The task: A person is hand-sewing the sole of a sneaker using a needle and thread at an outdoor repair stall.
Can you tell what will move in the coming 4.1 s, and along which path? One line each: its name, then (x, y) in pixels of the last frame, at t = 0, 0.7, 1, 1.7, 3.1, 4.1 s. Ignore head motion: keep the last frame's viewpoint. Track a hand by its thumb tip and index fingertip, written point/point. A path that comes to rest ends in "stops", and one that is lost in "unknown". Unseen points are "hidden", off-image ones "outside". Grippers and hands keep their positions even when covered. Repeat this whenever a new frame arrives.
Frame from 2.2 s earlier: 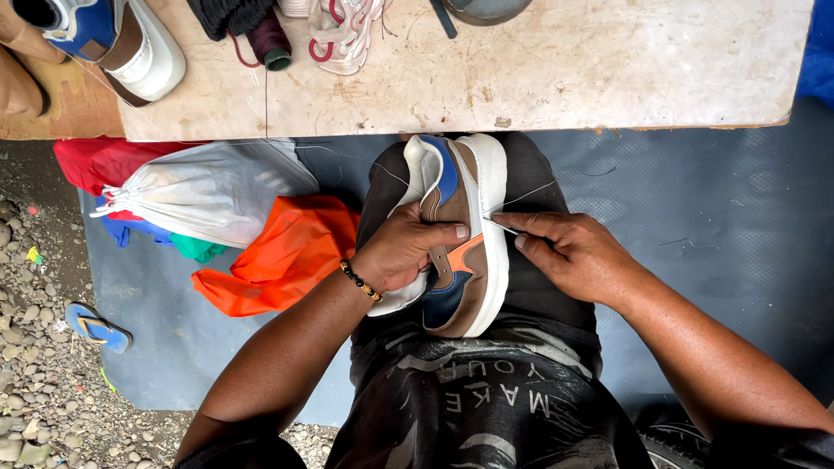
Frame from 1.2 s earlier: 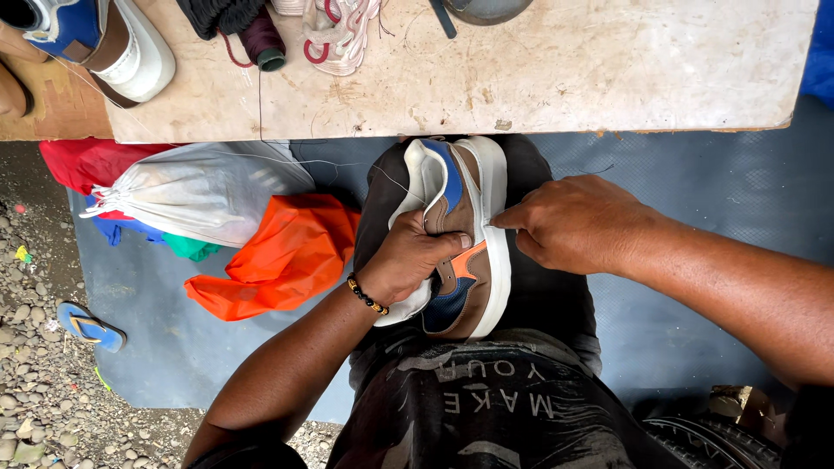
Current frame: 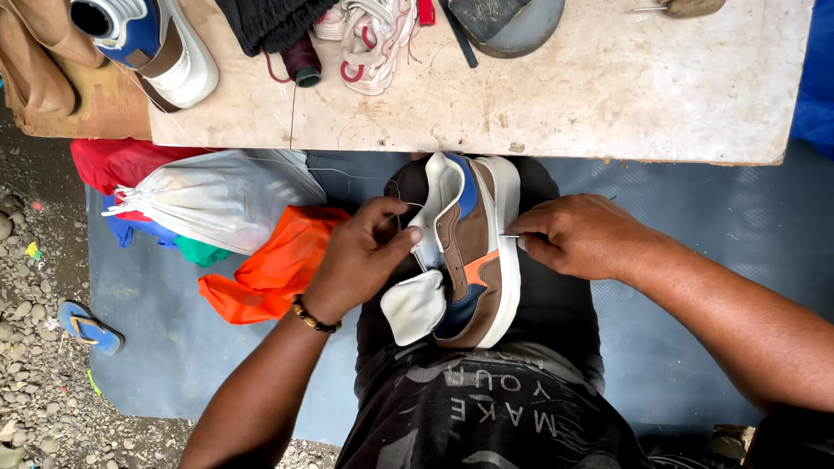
sewing awl needle: (511, 236) (512, 243) (513, 243) (504, 244) (522, 240) (534, 232)
white sewing thread: (409, 205) (397, 247) (413, 239) (405, 194) (508, 238) (391, 230)
left hand: (416, 237)/(407, 216) (387, 256)/(389, 249) (387, 232)/(398, 231) (462, 239)/(467, 242) (432, 231)/(437, 214) (406, 249)/(410, 234)
right hand: (522, 239)/(514, 238) (523, 247)/(510, 239) (521, 249)/(510, 240) (512, 250)/(512, 243) (532, 245)/(523, 237) (535, 252)/(534, 217)

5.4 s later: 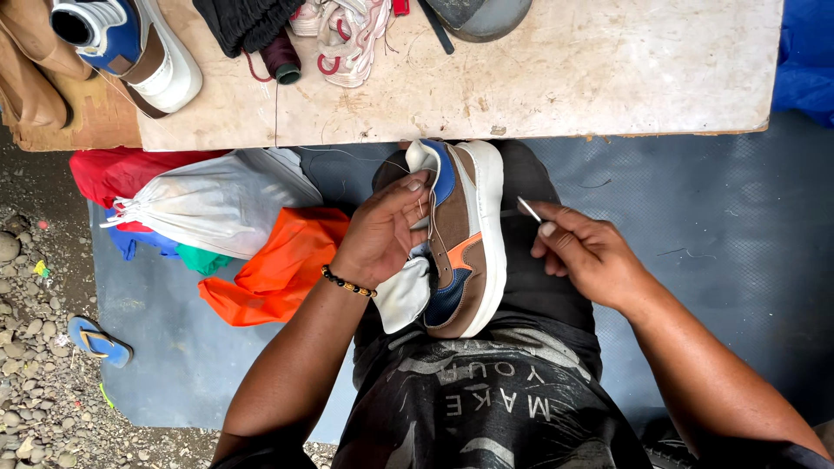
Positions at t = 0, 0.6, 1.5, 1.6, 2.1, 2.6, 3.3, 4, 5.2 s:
sewing awl needle: (530, 211) (505, 231) (491, 224) (487, 224) (483, 227) (480, 224) (494, 224) stops
white sewing thread: (427, 208) (390, 164) (390, 164) (390, 164) (390, 164) (390, 164) (385, 249) (384, 231) (381, 193)
left hand: (424, 187)/(429, 175) (469, 237)/(469, 223) (472, 238)/(473, 222) (472, 240)/(473, 224) (471, 242)/(474, 223) (472, 241)/(472, 227) (373, 250)/(372, 237) (378, 242)/(376, 217) (455, 239)/(455, 232)
right hand: (547, 229)/(528, 210) (513, 240)/(489, 217) (517, 228)/(493, 221) (511, 227)/(491, 223) (504, 230)/(496, 231) (498, 231)/(500, 232) (501, 224)/(492, 218) (499, 222)/(488, 218) (492, 229)/(506, 223)

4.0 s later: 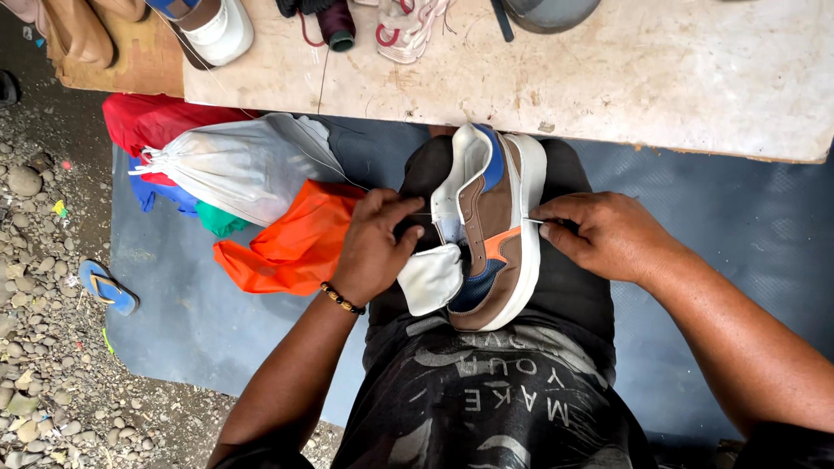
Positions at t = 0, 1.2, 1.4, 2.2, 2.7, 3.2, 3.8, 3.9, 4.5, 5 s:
sewing awl needle: (536, 221) (535, 221) (552, 221) (548, 217) (557, 226) (723, 204) (540, 227) (545, 220) (546, 237) (546, 236)
white sewing thread: (421, 215) (423, 177) (424, 180) (402, 182) (543, 221) (616, 195) (427, 192) (428, 186) (414, 198) (414, 198)
left hand: (414, 225)/(415, 199) (491, 233)/(491, 226) (488, 232)/(487, 227) (365, 170)/(367, 153) (450, 204)/(451, 198) (410, 204)/(415, 199) (411, 190)/(390, 203) (414, 188)/(397, 189) (496, 228)/(500, 211) (508, 235)/(511, 218)
right hand: (543, 221)/(532, 215) (536, 227)/(549, 223) (536, 229)/(574, 227) (559, 223)/(552, 216) (577, 233)/(565, 228) (723, 229)/(740, 170) (534, 227)/(551, 252) (540, 229)/(549, 245) (556, 249)/(538, 222) (557, 249)/(536, 223)

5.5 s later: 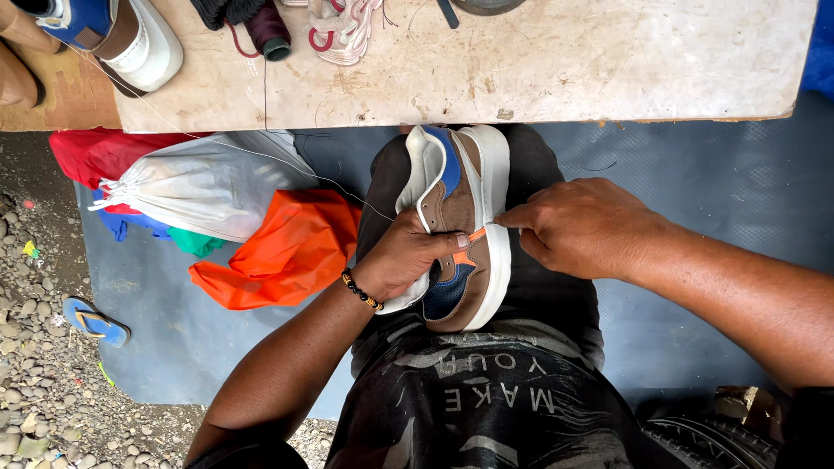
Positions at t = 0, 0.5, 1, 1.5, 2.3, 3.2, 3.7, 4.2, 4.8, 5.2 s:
sewing awl needle: (495, 224) (494, 226) (488, 226) (500, 222) (495, 224) (530, 205) (515, 223) (519, 221) (630, 197) (514, 223)
white sewing thread: (375, 208) (375, 208) (375, 208) (383, 222) (378, 205) (511, 207) (351, 207) (385, 220) (556, 203) (379, 222)
left hand: (477, 236)/(479, 220) (470, 240)/(473, 221) (472, 243)/(475, 219) (411, 244)/(385, 218) (434, 234)/(451, 217) (430, 236)/(449, 227) (301, 207)/(318, 183) (382, 223)/(382, 221) (378, 239)/(383, 228) (392, 229)/(379, 217)
right hand: (523, 233)/(499, 224) (510, 229)/(495, 227) (509, 233)/(503, 231) (506, 223)/(503, 226) (499, 223)/(501, 214) (505, 239)/(541, 224) (529, 235)/(517, 220) (532, 223)/(519, 218) (634, 221)/(640, 159) (502, 230)/(519, 251)

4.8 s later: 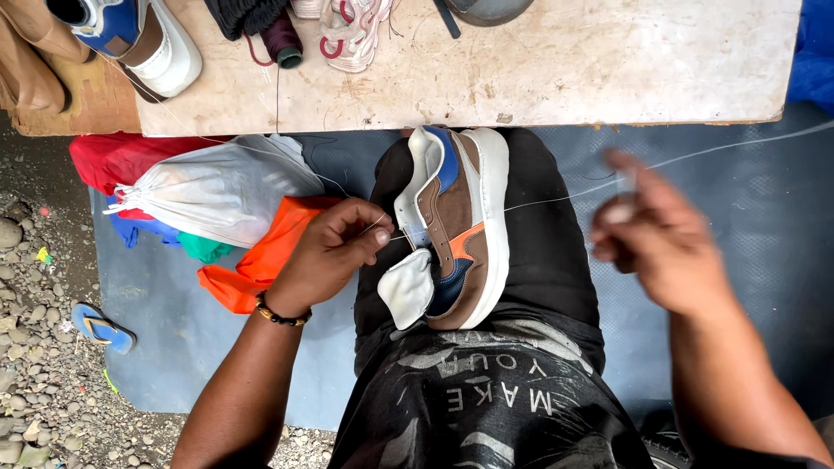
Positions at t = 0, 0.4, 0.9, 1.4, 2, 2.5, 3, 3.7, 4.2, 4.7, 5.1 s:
brown, blue and white sneaker: (457, 228) (457, 228) (457, 228) (460, 233) (461, 211) (463, 210) stops
sewing awl needle: (624, 191) (514, 221) (502, 229) (517, 267) (529, 259) (530, 249) (512, 225) (501, 213) (495, 210) (492, 209) (486, 210)
white sewing thread: (554, 199) (385, 221) (384, 209) (438, 211) (386, 173) stops
left hand: (384, 235)/(389, 225) (397, 227)/(385, 216) (370, 204)/(351, 225) (425, 197)/(418, 179) (477, 252)/(478, 223) (477, 227)/(482, 211) (472, 221)/(478, 203) (475, 225)/(480, 208) (477, 229)/(486, 215) stops
right hand: (628, 214)/(632, 156) (503, 227)/(520, 248) (497, 228)/(522, 248) (479, 285)/(502, 217) (495, 273)/(506, 211) (543, 265)/(522, 239) (520, 235)/(498, 210) (529, 224)/(502, 210) (519, 222)/(517, 215) (519, 214)/(520, 214) (512, 211)/(517, 214)

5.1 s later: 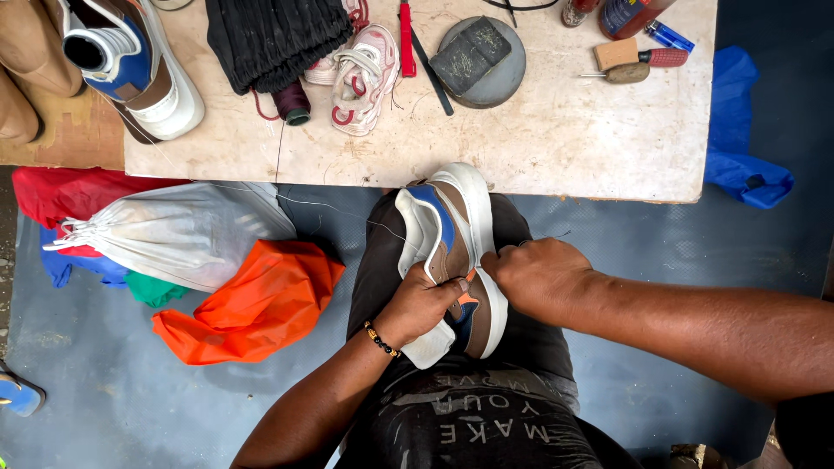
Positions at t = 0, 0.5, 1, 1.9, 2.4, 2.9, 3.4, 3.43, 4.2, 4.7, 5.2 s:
sewing awl needle: (478, 267) (497, 268) (502, 267) (491, 270) (492, 271) (496, 270) (496, 269) (496, 269) (492, 271) (521, 250) (506, 270)
white sewing thread: (380, 227) (386, 229) (388, 244) (420, 236) (382, 227) (416, 243) (360, 224) (365, 223) (339, 218) (497, 249) (357, 216)
left hand: (464, 283)/(474, 270) (433, 270)/(433, 246) (390, 254)/(394, 247) (427, 236)/(433, 235) (454, 272)/(459, 274) (423, 254)/(439, 240) (321, 219)/(328, 222) (326, 221)/(335, 227) (460, 279)/(464, 280) (444, 262)/(434, 261) (324, 210)/(311, 218)
right hand: (503, 269)/(506, 272) (506, 267)/(509, 267) (511, 271)/(507, 266) (499, 273)/(507, 269) (498, 274)/(504, 269) (499, 272)/(515, 274) (499, 273)/(515, 276) (499, 273)/(514, 275) (496, 275)/(514, 277) (497, 279)/(525, 270) (521, 283)/(510, 273)

